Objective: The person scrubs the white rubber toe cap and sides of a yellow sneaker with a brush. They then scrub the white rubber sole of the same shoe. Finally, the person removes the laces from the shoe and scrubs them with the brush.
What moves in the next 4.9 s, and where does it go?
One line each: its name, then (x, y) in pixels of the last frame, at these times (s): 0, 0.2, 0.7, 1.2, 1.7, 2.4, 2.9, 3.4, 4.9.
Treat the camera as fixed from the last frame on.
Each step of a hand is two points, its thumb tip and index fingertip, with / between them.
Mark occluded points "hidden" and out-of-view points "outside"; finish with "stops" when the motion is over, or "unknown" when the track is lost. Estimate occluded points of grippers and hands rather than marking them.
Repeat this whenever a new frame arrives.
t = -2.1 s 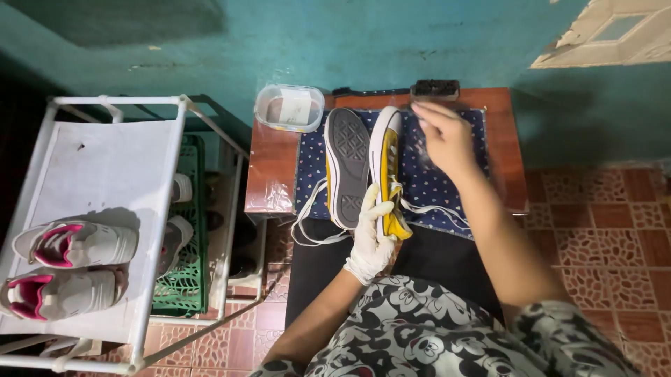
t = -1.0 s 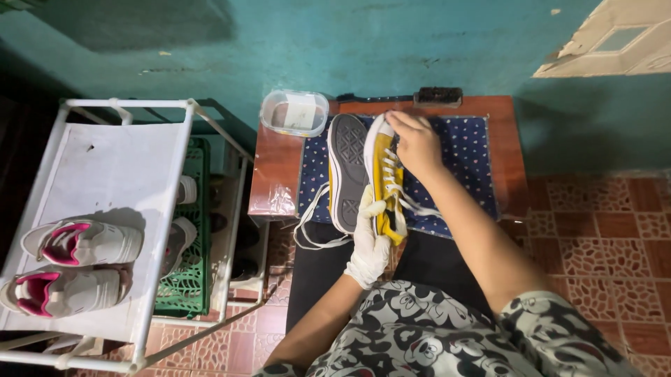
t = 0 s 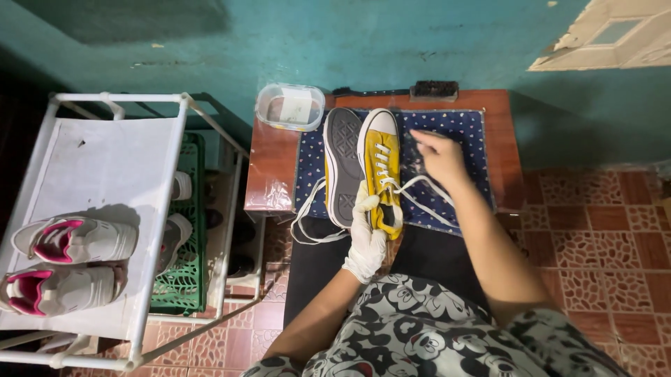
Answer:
yellow sneaker with white laces: (381, 171) (382, 171) (384, 172) (405, 166) (418, 160) (412, 154) (418, 160) (427, 171) (413, 163)
dark patterned cloth: (415, 157) (408, 176) (404, 190) (510, 199) (591, 209) (551, 192) (475, 162) (445, 195) (428, 129)
left hand: (386, 210)/(369, 178) (386, 208)/(371, 177) (384, 202)/(370, 176) (403, 226)/(421, 208) (394, 203)/(398, 182) (373, 231)/(392, 203) (412, 210)/(399, 168) (418, 215)/(425, 206) (415, 215)/(407, 185)
right hand: (420, 148)/(409, 133) (408, 169)/(392, 157) (405, 189)/(386, 179) (530, 207)/(506, 181) (616, 191)/(627, 174) (571, 172)/(592, 154) (480, 147)/(485, 127) (451, 186)/(432, 178) (437, 135)/(426, 124)

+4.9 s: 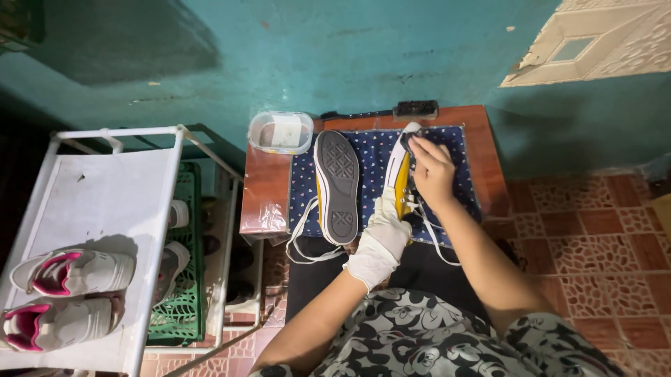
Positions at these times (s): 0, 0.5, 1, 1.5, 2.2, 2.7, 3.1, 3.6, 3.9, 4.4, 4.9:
yellow sneaker with white laces: (399, 178) (396, 177) (398, 179) (398, 181) (393, 179) (393, 179) (394, 181) (390, 181) stops
dark patterned cloth: (410, 145) (422, 169) (412, 146) (408, 145) (411, 174) (408, 174) (401, 155) (399, 158) (418, 181) (416, 173) (434, 183)
left hand: (405, 227)/(396, 199) (400, 229)/(396, 212) (406, 226)/(399, 213) (405, 223)/(392, 199) (397, 226)/(397, 224) (403, 222)/(387, 193) (405, 232)/(403, 211) (395, 232)/(395, 225) (388, 226)/(391, 218) (401, 214)/(373, 193) (390, 231)/(393, 224)
right hand: (419, 150)/(407, 141) (434, 159)/(423, 155) (421, 151)/(413, 136) (414, 150)/(403, 142) (414, 168)/(406, 159) (413, 172)/(402, 162) (407, 164)/(397, 152) (404, 158)/(394, 149) (424, 171)/(413, 161) (423, 165)/(414, 154) (437, 178)/(425, 165)

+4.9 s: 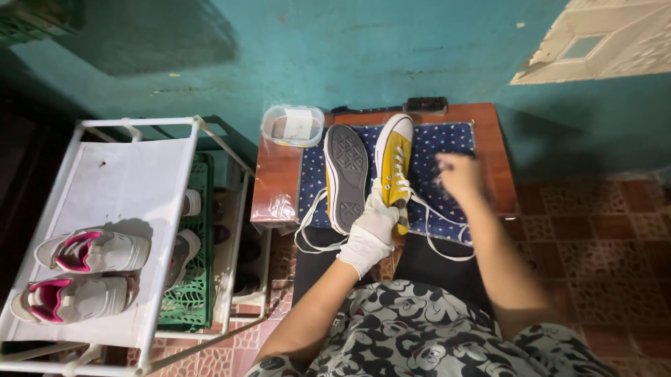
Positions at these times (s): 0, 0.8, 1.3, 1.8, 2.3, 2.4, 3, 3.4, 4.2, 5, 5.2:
dark patterned cloth: (441, 178) (469, 167) (432, 181) (419, 156) (464, 192) (464, 170) (459, 230) (585, 286) (413, 150) (424, 175) (450, 218)
left hand: (397, 222)/(399, 215) (406, 232)/(403, 223) (420, 236)/(406, 222) (416, 239)/(401, 225) (419, 241)/(404, 226) (418, 241)/(403, 226) (422, 240)/(406, 223) (417, 241)/(404, 213) stops
right hand: (444, 173)/(433, 160) (470, 152)/(466, 139) (434, 179)/(422, 172) (427, 162)/(414, 153) (462, 187)/(448, 179) (462, 165)/(450, 155) (448, 217)/(436, 211) (570, 267)/(562, 266) (424, 159)/(410, 150) (431, 178)/(417, 168) (444, 208)/(429, 199)

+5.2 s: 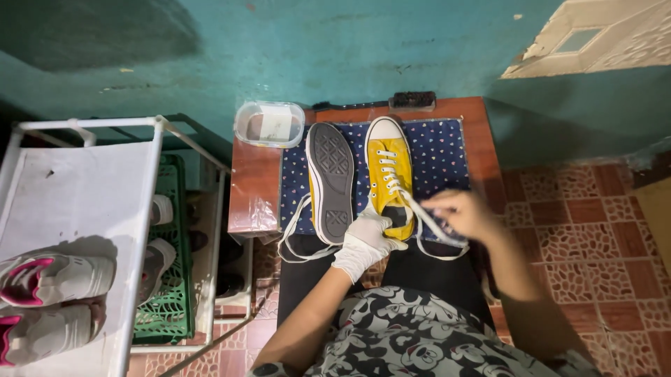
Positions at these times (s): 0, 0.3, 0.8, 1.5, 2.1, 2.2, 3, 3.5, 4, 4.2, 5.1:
dark patterned cloth: (441, 226) (422, 159) (427, 237) (555, 285) (400, 195) (417, 233) (399, 185) (447, 216) (423, 234) (433, 190) (431, 169)
left hand: (405, 248)/(390, 229) (406, 249)/(390, 229) (406, 247)/(391, 229) (405, 250)/(393, 218) (407, 250)/(391, 230) (405, 248)/(390, 230) (406, 250)/(392, 231) (407, 249)/(394, 230) (406, 248)/(390, 233) (409, 247)/(397, 228) (402, 228)/(399, 203)
right hand: (434, 215)/(419, 206) (424, 157)/(410, 145) (434, 226)/(417, 224) (539, 260)/(539, 257) (411, 204)/(395, 198) (420, 222)/(404, 216) (411, 194)/(396, 182) (443, 209)/(431, 199) (424, 219)/(407, 215) (434, 178)/(421, 169) (431, 161)/(423, 147)

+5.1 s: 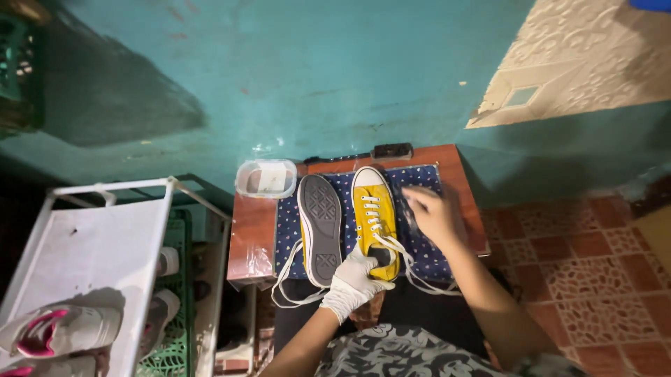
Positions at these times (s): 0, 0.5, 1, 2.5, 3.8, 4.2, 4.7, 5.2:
dark patterned cloth: (410, 212) (388, 209) (391, 209) (392, 207) (391, 198) (381, 215) (383, 204) (396, 215)
left hand: (387, 268)/(384, 244) (394, 289)/(382, 264) (387, 288)/(379, 265) unknown
right hand: (409, 204)/(401, 192) (401, 221)/(387, 206) (401, 223)/(391, 205) (404, 223)/(391, 207) (399, 202)/(389, 190) (398, 220)/(377, 214) (400, 211)/(380, 204) (403, 211)/(384, 206)

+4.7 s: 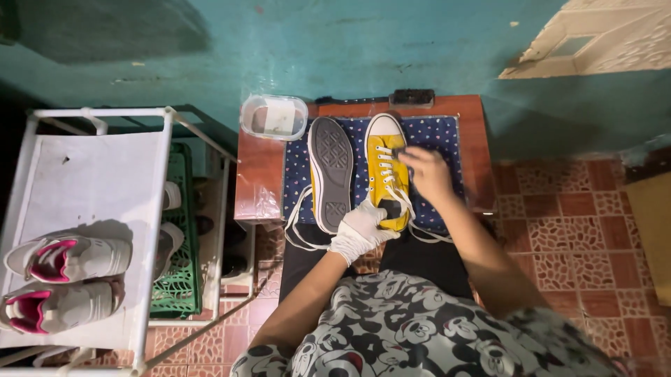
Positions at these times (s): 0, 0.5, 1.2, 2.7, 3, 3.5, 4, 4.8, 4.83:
yellow sneaker with white laces: (387, 171) (387, 171) (387, 173) (366, 145) (366, 144) (359, 144) (356, 144) stops
dark patterned cloth: (401, 157) (415, 170) (420, 173) (504, 202) (485, 180) (410, 169) (412, 171) (466, 159) (466, 157)
left hand: (395, 236)/(382, 223) (396, 236)/(382, 224) (395, 239)/(383, 224) (374, 192)/(353, 159) (383, 218)/(382, 188) (378, 210)/(379, 194) (380, 212)/(377, 185) (378, 174)/(380, 178) (377, 174)/(380, 178)
right hand: (416, 165)/(397, 157) (421, 166)/(404, 160) (421, 173)/(412, 166) (469, 187)/(474, 179) (470, 159)/(478, 147) (420, 173)/(413, 166) (415, 170)/(408, 160) (460, 164)/(457, 150) (461, 161)/(458, 147)

